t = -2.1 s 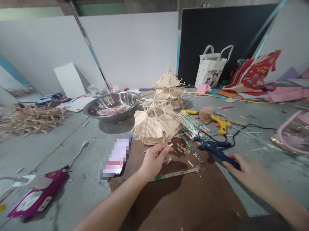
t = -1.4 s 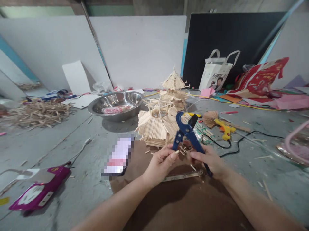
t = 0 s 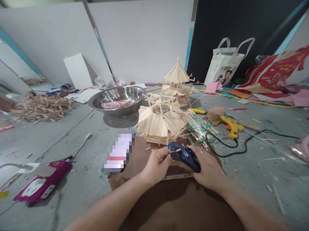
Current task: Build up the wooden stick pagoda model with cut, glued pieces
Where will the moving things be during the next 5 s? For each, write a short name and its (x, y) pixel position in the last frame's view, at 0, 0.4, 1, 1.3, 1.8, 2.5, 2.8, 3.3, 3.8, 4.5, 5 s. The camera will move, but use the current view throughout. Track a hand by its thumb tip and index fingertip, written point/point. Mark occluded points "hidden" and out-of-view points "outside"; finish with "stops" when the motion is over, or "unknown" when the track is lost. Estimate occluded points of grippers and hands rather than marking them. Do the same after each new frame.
left hand: (176, 154)/(175, 165) (176, 154)/(173, 166) (172, 155)/(171, 161) (172, 154)/(171, 163) (175, 155)/(174, 162) (176, 157)/(170, 169) (175, 159)/(169, 171) (177, 156)/(173, 165) (176, 155)/(171, 168) (176, 155)/(173, 168) (176, 154)/(175, 160)

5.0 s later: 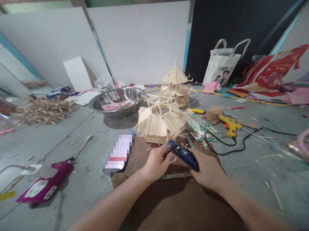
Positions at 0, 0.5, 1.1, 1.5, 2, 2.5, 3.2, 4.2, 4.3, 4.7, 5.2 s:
blue-handled cutter: (183, 154) (184, 154) (184, 155) (184, 153) (184, 154) (184, 154) (185, 155) (213, 146) (212, 146) (217, 150) (217, 150)
short wooden stick: (171, 150) (172, 151) (171, 150) (171, 150) (174, 151) (172, 150) (173, 152) (178, 154) (180, 156) (179, 157) (181, 158)
left hand: (175, 153)/(175, 159) (175, 151)/(172, 164) (175, 152)/(171, 164) (175, 153)/(171, 163) (175, 153)/(172, 165) (175, 154)/(171, 167) (176, 157)/(172, 168) (180, 156)/(176, 166) (180, 158)/(175, 168) (182, 162)/(176, 172) (184, 161)/(178, 171)
right hand: (194, 167)/(185, 152) (195, 166)/(185, 149) (195, 167)/(186, 152) (195, 166)/(185, 150) (195, 166)/(185, 148) (195, 167)/(185, 151) (198, 170)/(184, 149) (212, 151)/(215, 138) (207, 150)/(208, 144) (180, 155)/(187, 167) (184, 155)/(188, 167)

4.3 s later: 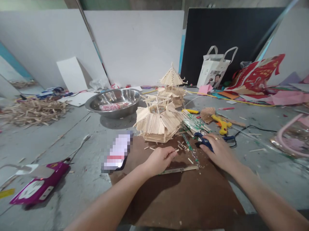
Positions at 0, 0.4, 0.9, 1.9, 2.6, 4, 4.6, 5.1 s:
blue-handled cutter: (205, 142) (209, 144) (209, 144) (202, 139) (186, 153) (183, 149) (182, 148) (180, 148)
short wooden stick: (176, 151) (176, 152) (177, 153) (171, 143) (176, 152) (173, 148) (174, 145) (171, 144)
left hand: (177, 153)/(172, 162) (179, 156)/(173, 166) (180, 155)/(175, 165) (171, 145)/(173, 151) (174, 156)/(179, 160) (174, 151)/(176, 153) (174, 148)/(174, 148) (171, 146)/(171, 146)
right hand: (201, 145)/(202, 140) (177, 150)/(183, 161) (180, 150)/(184, 161) (208, 148)/(204, 134) (192, 160)/(187, 146) (190, 154)/(190, 147) (186, 153)/(189, 146) (187, 155)/(184, 146)

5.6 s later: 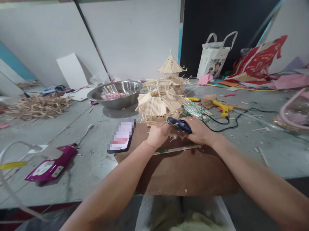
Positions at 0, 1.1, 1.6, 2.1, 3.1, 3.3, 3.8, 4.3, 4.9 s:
blue-handled cutter: (180, 125) (182, 131) (182, 132) (181, 131) (182, 126) stops
short wooden stick: (172, 126) (174, 132) (175, 133) (173, 132) (175, 127) (175, 127) (174, 124) (178, 127) (178, 128)
left hand: (170, 127)/(172, 126) (181, 138)/(175, 142) (182, 140)/(176, 144) (182, 137)/(176, 143) (177, 129)/(176, 136) (175, 129)/(177, 134) (172, 128)/(178, 126) (179, 129)/(178, 136) (180, 128)/(174, 139)
right hand: (186, 133)/(179, 122) (190, 137)/(184, 129) (190, 138)/(183, 130) (190, 138)/(187, 131) (189, 134)/(185, 123) (189, 134)/(184, 123) (189, 134)/(185, 122) (190, 135)/(184, 122) (191, 135)/(185, 124)

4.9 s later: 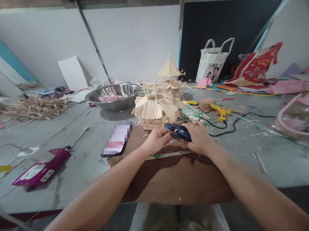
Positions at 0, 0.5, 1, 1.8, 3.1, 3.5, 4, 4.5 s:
short wooden stick: (173, 132) (172, 131) (169, 132) (170, 130) (171, 131) (170, 131) (170, 129) (169, 127)
left hand: (175, 133)/(169, 144) (175, 132)/(169, 143) (175, 133)/(167, 143) (171, 134)/(174, 138) (173, 134)/(172, 142) (173, 134)/(172, 141) (171, 133)/(175, 134) (165, 131)/(171, 130)
right hand: (187, 139)/(181, 128) (186, 139)/(183, 130) (186, 140)/(184, 134) (186, 139)/(181, 127) (187, 139)/(182, 129) (187, 139)/(184, 132) (186, 137)/(181, 128) (187, 135)/(179, 124)

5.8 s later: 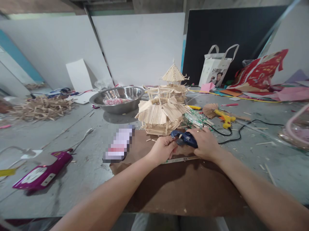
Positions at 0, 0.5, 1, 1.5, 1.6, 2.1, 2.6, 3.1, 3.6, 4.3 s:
blue-handled cutter: (185, 138) (186, 140) (185, 139) (194, 127) (198, 127) (205, 133) stops
short wooden stick: (177, 138) (177, 140) (174, 139) (176, 136) (179, 138) (181, 142) (181, 144) (181, 144) (180, 140) (181, 139)
left hand: (181, 141)/(175, 151) (180, 142)/(179, 150) (177, 140)/(178, 148) (175, 137)/(174, 146) (177, 141)/(174, 148) (178, 144)/(176, 147) (179, 145)/(178, 150) (179, 145)/(180, 152) (182, 141)/(181, 149) (182, 141)/(181, 147)
right hand: (195, 146)/(187, 133) (195, 147)/(188, 138) (194, 147)/(191, 140) (196, 133)/(200, 122) (197, 131)/(203, 121) (183, 139)/(186, 148) (183, 138)/(188, 148) (184, 138)/(188, 148) (195, 128)/(195, 136) (183, 139)/(181, 141)

